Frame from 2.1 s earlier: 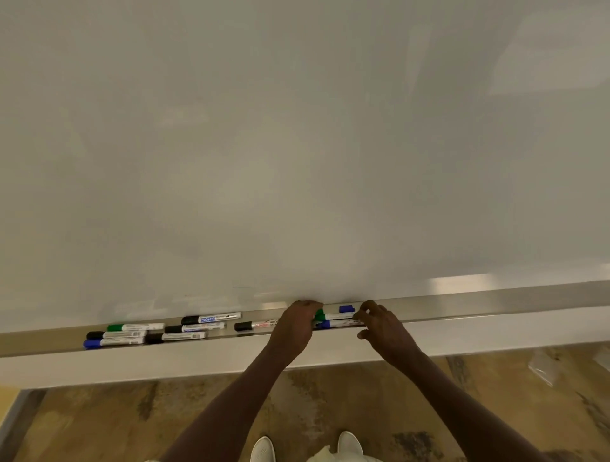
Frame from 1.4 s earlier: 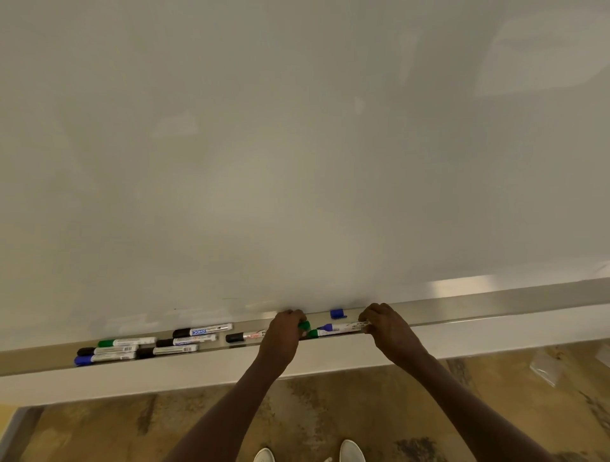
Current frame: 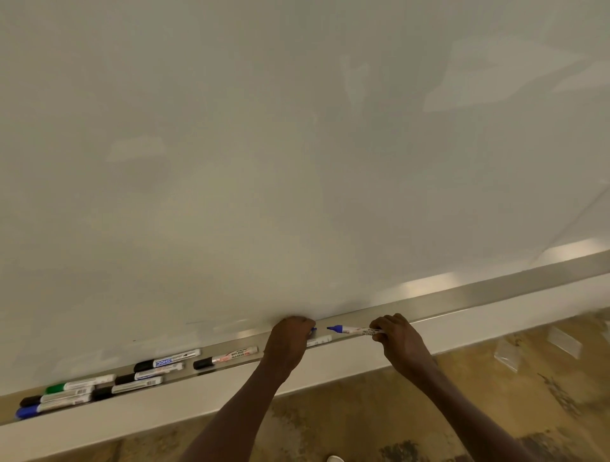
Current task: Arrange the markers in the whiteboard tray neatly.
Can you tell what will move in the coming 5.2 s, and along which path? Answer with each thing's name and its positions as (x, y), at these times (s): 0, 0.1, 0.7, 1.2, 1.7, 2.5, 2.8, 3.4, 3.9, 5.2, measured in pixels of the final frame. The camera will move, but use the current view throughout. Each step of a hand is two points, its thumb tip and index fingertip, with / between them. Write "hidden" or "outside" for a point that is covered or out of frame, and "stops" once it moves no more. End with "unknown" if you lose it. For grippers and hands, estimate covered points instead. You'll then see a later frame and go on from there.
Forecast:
blue whiteboard marker: (356, 331) (357, 330) (338, 326) (318, 322) (295, 325) (299, 330) (299, 335) (298, 345) stops
green whiteboard marker: (319, 340) (319, 340) (319, 340) (319, 340) (319, 340) (319, 340) (319, 340) (300, 345) (286, 333) (304, 341)
blue marker cap: (313, 331) (313, 331) (304, 328) (302, 321) (284, 322) hidden hidden hidden hidden hidden
green marker cap: hidden hidden hidden hidden (269, 351) (269, 349) (272, 349) (266, 336) (262, 335) hidden
left hand: (312, 330)/(312, 331) (315, 333)/(312, 334) (306, 330)/(309, 327) (298, 314)/(301, 311) (278, 318)/(283, 314) (272, 348)/(274, 345) (277, 350)/(277, 347) (263, 343)/(271, 334) (258, 331)/(264, 336) (273, 358)/(270, 356)
right hand: (374, 338)/(372, 332) (377, 339)/(375, 333) (360, 332)/(356, 325) (325, 325)/(324, 324) (304, 321)/(303, 337) (316, 330)/(311, 328) (314, 342)/(311, 337) (317, 353)/(311, 341) (305, 341)/(298, 327) (316, 342)/(312, 338)

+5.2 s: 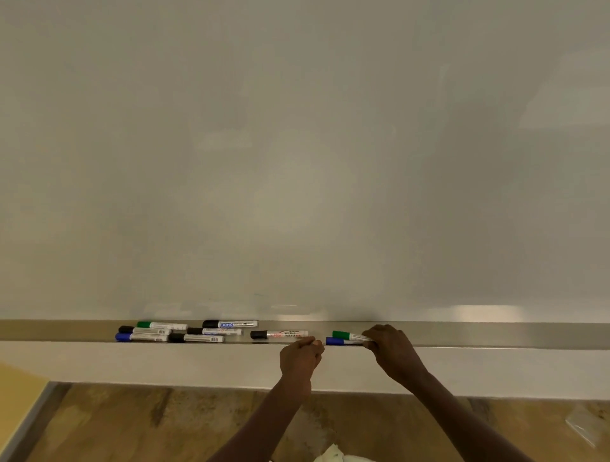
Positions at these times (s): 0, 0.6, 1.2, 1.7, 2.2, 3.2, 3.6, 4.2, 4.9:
blue whiteboard marker: (349, 342) (346, 343) (265, 340) (269, 342) (287, 333) (259, 323) (203, 325) (175, 320) (137, 314)
green whiteboard marker: (356, 336) (350, 337) (272, 333) (277, 336) (297, 325) (277, 317) (225, 323) (212, 326) (163, 319)
black marker with red label: (279, 334) (279, 334) (279, 334) (279, 334) (286, 332) (252, 322) (199, 329) (163, 325) (163, 325)
black marker with blue label: (231, 324) (231, 324) (231, 324) (240, 328) (242, 326) (288, 327) (306, 327) stops
black marker with blue label: (214, 331) (214, 331) (219, 332) (232, 336) (241, 333) (290, 340) (306, 335) stops
black whiteboard marker: (196, 338) (196, 338) (209, 339) (219, 340) (223, 340) (292, 344) (311, 344) stops
left hand: (322, 346)/(318, 343) (293, 350)/(295, 347) (200, 343)/(202, 324) (208, 352)/(209, 328) (222, 358)/(218, 345) (251, 330)/(256, 323) (197, 335)/(203, 325) (198, 336)/(205, 324) (138, 332)/(104, 329)
right hand: (365, 342)/(361, 337) (364, 345)/(359, 337) (289, 342)/(286, 326) (294, 348)/(292, 338) (320, 341)/(309, 330) (298, 332)/(290, 323) (250, 333)/(243, 325) (239, 338)/(232, 324) (188, 329)/(188, 321)

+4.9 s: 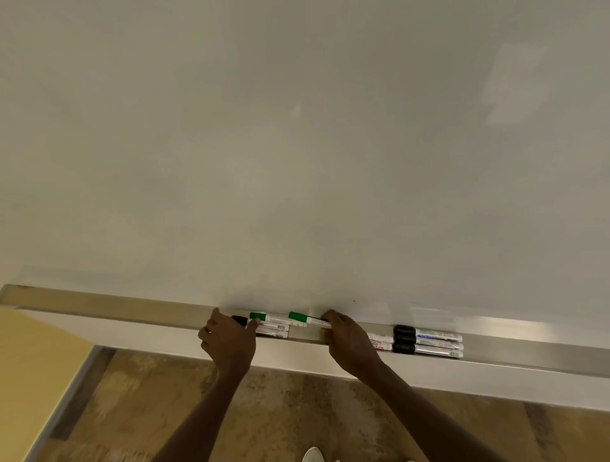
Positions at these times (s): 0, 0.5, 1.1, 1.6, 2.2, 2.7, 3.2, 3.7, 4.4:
green whiteboard marker: (313, 321) (282, 331) (343, 321) (343, 326) (295, 321) (281, 320) (297, 321) (301, 322) (304, 326)
black marker with red label: (378, 345) (378, 345) (378, 345) (378, 345) (378, 345) (378, 345) (378, 345) (366, 344) (363, 346)
black marker with blue label: (428, 333) (428, 333) (428, 333) (428, 333) (428, 333) (428, 333) (414, 331) (428, 333) (427, 338)
black marker with blue label: (429, 342) (429, 342) (429, 342) (429, 342) (429, 342) (429, 342) (407, 339) (427, 342) (426, 346)
black whiteboard marker: (429, 351) (429, 351) (429, 351) (429, 351) (429, 351) (429, 351) (405, 347) (426, 350) (423, 355)
green whiteboard marker: (276, 319) (276, 319) (276, 319) (276, 319) (277, 326) (280, 327) (296, 327) (301, 330) (304, 333)
black whiteboard marker: (262, 325) (262, 325) (262, 325) (262, 325) (267, 332) (276, 334) (295, 335) (299, 336) (304, 339)
blue whiteboard marker: (263, 332) (258, 330) (321, 321) (357, 324) (357, 324) (357, 324) (357, 324) (364, 327) (361, 330)
left hand: (258, 325)/(219, 318) (233, 328)/(230, 331) (290, 314)/(296, 325) (280, 312)/(287, 310) (238, 319)/(240, 318) (243, 316)/(251, 316) (261, 317)/(267, 314) (265, 320)/(271, 316) (282, 331)/(275, 313)
right hand: (324, 330)/(322, 321) (290, 339)/(289, 327) (353, 332)/(349, 325) (359, 343)/(352, 321) (309, 332)/(306, 323) (312, 333)/(304, 313) (422, 338)/(418, 323) (472, 342)/(472, 333) (443, 351)/(457, 327)

